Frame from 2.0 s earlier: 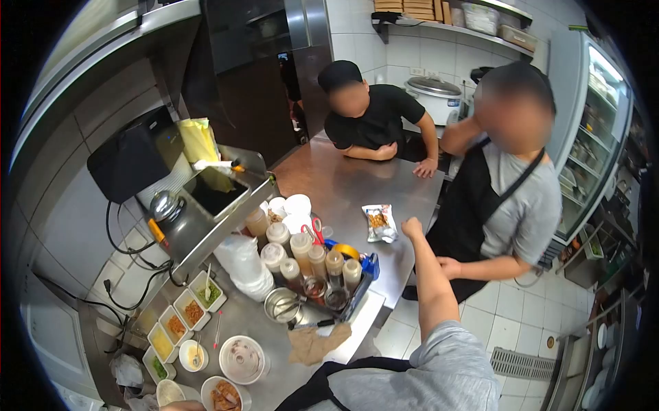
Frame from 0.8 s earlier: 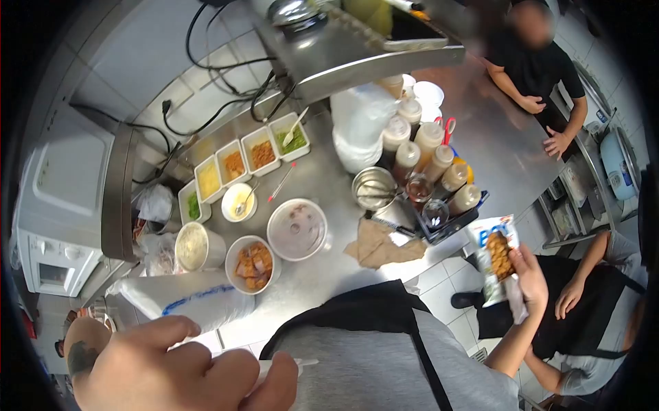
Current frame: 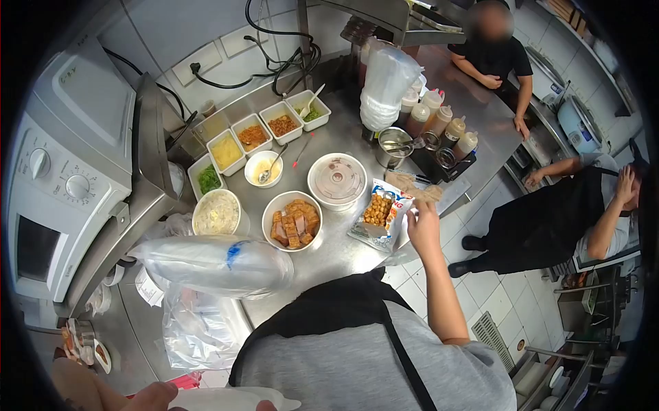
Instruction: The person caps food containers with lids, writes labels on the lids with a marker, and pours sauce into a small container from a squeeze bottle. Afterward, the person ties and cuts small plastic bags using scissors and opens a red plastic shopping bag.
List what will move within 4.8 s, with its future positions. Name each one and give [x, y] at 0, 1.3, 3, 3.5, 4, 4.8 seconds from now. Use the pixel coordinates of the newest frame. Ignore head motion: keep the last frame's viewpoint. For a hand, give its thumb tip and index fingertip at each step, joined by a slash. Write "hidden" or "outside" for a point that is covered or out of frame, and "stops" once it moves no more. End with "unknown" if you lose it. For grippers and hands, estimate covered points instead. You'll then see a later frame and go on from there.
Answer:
snack packet: [380, 214] [378, 223] [390, 238] [390, 238] [377, 215] [492, 195]
clear round plastic lid: [232, 401] [169, 367] [189, 313] stops
left hand: outside [128, 353]/[129, 344] [407, 392]/[440, 388] unknown
right hand: [407, 210]/[410, 206] [378, 206]/[376, 201] [410, 312]/[406, 295] [384, 265]/[397, 248] [380, 199]/[393, 190] [493, 198]/[493, 189]

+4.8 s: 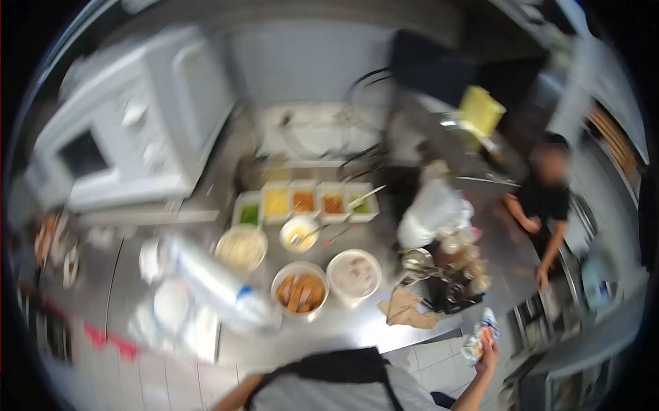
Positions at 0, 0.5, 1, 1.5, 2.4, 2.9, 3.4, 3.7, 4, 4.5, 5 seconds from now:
snack packet: [480, 337] [492, 303] [468, 305] [428, 341] stops
plastic sleeve of lids: [221, 286] [221, 286] [221, 286] [221, 286] [218, 282] [183, 270] [176, 268] stops
clear round plastic lid: [172, 303] [172, 303] [172, 303] [172, 303] [172, 303] [172, 303] [154, 284] [128, 292] [153, 335] [172, 341] [192, 350]
clear round plastic lid: hidden hidden hidden hidden hidden hidden [151, 285] [123, 294] [139, 337] [158, 343] [182, 351]
clear round plastic lid: hidden hidden hidden hidden hidden hidden [151, 285] [123, 294] [139, 337] [158, 343] [182, 351]
brown cloth: [409, 308] [409, 308] [409, 308] [404, 310] [378, 321] stops
left hand: [288, 362]/[289, 353] [294, 382]/[291, 377] [299, 367]/[303, 357] [188, 328]/[196, 322] [210, 328]/[198, 312] [162, 306]/[155, 295] [134, 292]/[132, 293] [108, 292]/[106, 291] [135, 336]/[125, 330] [165, 340]/[149, 326] [180, 340]/[181, 331]
right hand: [483, 339]/[487, 332] [497, 291]/[499, 287] [467, 305]/[471, 298] [392, 309]/[400, 304] [225, 317]/[237, 275] [179, 291]/[185, 256] [174, 287]/[180, 250] [168, 293]/[170, 249] [146, 334]/[130, 311] [168, 329]/[148, 316] [185, 339]/[178, 333]

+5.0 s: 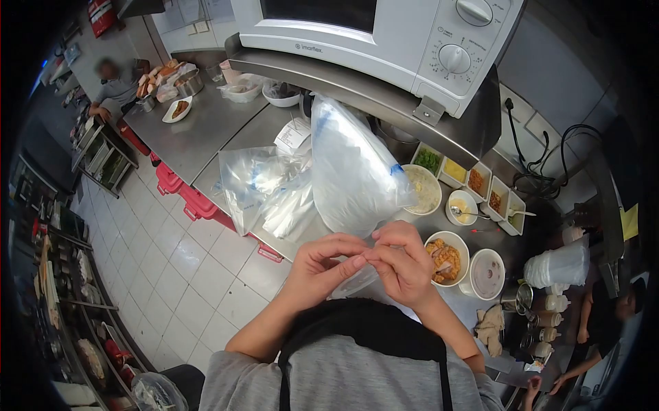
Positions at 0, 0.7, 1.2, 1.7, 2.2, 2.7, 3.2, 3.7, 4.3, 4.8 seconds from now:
clear round plastic lid: [355, 273] [361, 258] [361, 276] [359, 283] [277, 195] [287, 160] stops
clear round plastic lid: [355, 273] [359, 256] [358, 273] [285, 253] [240, 227] [265, 222] [294, 225] [304, 239] [316, 243] [318, 244]
clear round plastic lid: [355, 273] [359, 256] [358, 273] [286, 253] [241, 227] [265, 222] [294, 225] [304, 239] [315, 243] [317, 244]
left hand: [361, 259]/[367, 249] [337, 239]/[339, 238] [357, 260]/[359, 259] [255, 209]/[265, 215] [223, 226]/[232, 223] [266, 213]/[263, 209] [302, 215]/[298, 207] [310, 233]/[308, 224] unknown
right hand: [368, 262]/[370, 252] [381, 278]/[382, 271] [371, 275]/[372, 270] [382, 265]/[384, 248] [288, 200]/[289, 179] [269, 209]/[261, 189] [318, 215]/[307, 196] [328, 231]/[318, 217] [338, 236]/[335, 223] [344, 235]/[336, 228]

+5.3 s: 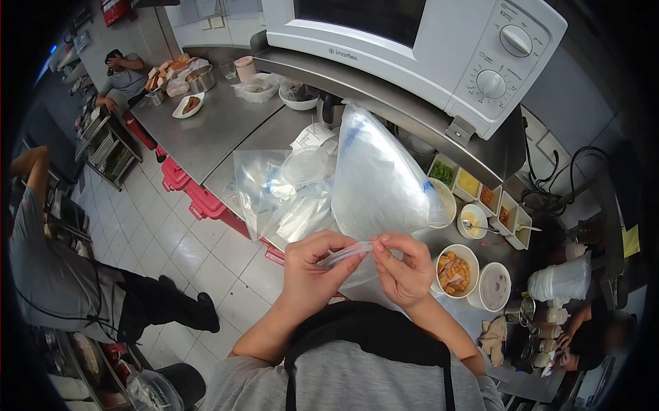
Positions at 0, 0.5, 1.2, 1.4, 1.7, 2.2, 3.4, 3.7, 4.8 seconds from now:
paper bowl of fried pieces: [456, 271] [456, 271] [456, 271] [456, 271] [456, 271] [456, 271] [450, 275] [437, 298] [444, 287]
clear round plastic lid: [352, 261] [354, 262] [357, 265] [359, 275] [350, 294] [351, 286] [445, 303] [437, 296] [444, 286]
clear round plastic lid: [352, 261] [354, 263] [357, 263] [359, 273] [349, 292] [348, 268] [432, 203] stops
left hand: [360, 254]/[357, 247] [361, 258]/[360, 243] [366, 258]/[366, 239] [363, 262]/[369, 247] [353, 280]/[358, 271] [323, 250]/[316, 260] [435, 266]/[437, 254] [431, 274]/[426, 276] [450, 283]/[457, 262]
right hand: [373, 254]/[372, 246] [377, 256]/[374, 251] [378, 258]/[381, 249] [377, 258]/[381, 253] [366, 285]/[366, 279] [366, 306]/[365, 303] [471, 305]/[470, 299] [463, 295]/[465, 286] [451, 285]/[464, 269]

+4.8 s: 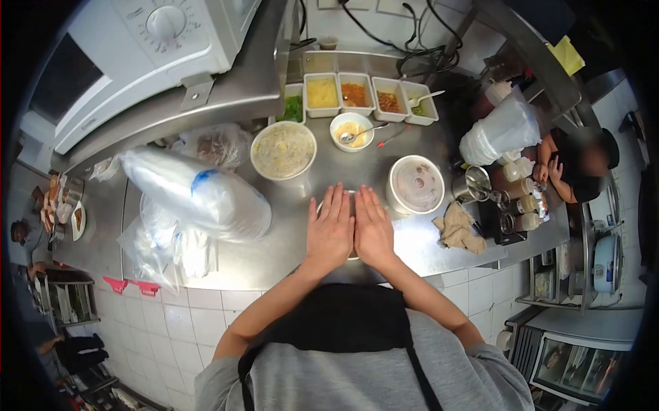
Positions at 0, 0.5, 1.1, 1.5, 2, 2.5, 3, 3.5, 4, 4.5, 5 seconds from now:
paper bowl of fried pieces: [350, 226] [364, 234] [354, 219] [354, 219] [354, 219] [354, 219] [354, 219] [354, 219] [354, 219] [363, 244] [353, 240]
clear round plastic lid: [350, 224] [363, 233] [355, 218] [355, 218] [355, 218] [355, 218] [355, 218] [355, 218] [355, 218] [363, 243] [353, 239]
blue tape dispenser: hidden hidden [548, 228] [522, 210] [524, 229] [524, 228] [521, 228] [520, 245] stops
left hand: [351, 220]/[345, 193] [369, 232]/[356, 201] [425, 231]/[424, 215] [495, 268]/[495, 267] [515, 287]/[517, 287] [522, 251]/[519, 256] [520, 255]/[517, 255] [528, 267]/[530, 257] [355, 209]/[335, 189] [347, 211]/[340, 208] [322, 218]/[333, 216]
right hand: [356, 220]/[360, 194] [410, 217]/[424, 194] [526, 244]/[531, 236] [516, 224]/[524, 223] [522, 244]/[520, 245] [525, 320]/[524, 323] [513, 321]/[513, 325] [501, 300]/[492, 303] [398, 285]/[394, 287] [376, 271]/[375, 263] [388, 267]/[391, 263]

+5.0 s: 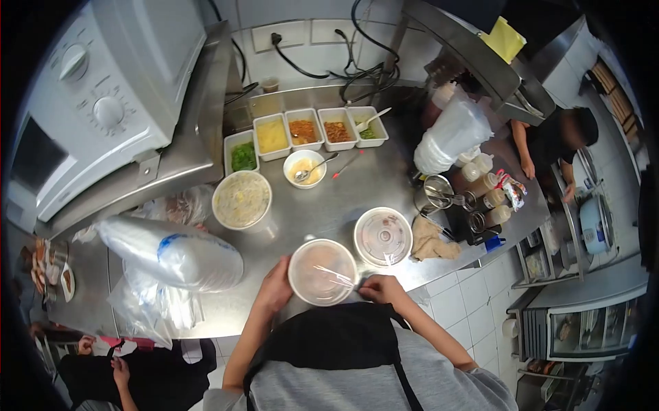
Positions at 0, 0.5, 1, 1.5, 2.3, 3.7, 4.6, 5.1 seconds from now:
paper bowl of fried pieces: [322, 273] [334, 200] stops
paper bowl of pale noodles: [242, 200] [242, 200] [241, 201] [282, 259] [373, 263] [370, 264] [370, 264] [361, 265]
lidded paper bowl of dark food: [383, 237] [384, 201] [388, 181] stops
clear round plastic lid: [322, 272] [336, 198] stops
clear round plastic lid: [242, 198] [242, 198] [241, 201] [286, 258] [377, 265] [372, 264] [372, 264] [360, 264]
blue tape dispenser: [494, 242] [494, 242] [494, 242] [494, 242] [494, 242] [494, 225] [497, 241] [497, 241]
left hand: [288, 258]/[300, 254] [277, 233]/[280, 228] [247, 222]/[233, 215] [286, 288]/[269, 271] [384, 267]/[345, 252] [499, 249]/[495, 250] [328, 245]/[321, 245] [328, 248]/[325, 242]
right hand: [362, 292]/[364, 288] [394, 218]/[384, 221] [331, 266]/[325, 243] [377, 262]/[376, 237] [473, 260]/[466, 254] [508, 312]/[505, 313] [413, 289]/[398, 258] [384, 276]/[370, 246]

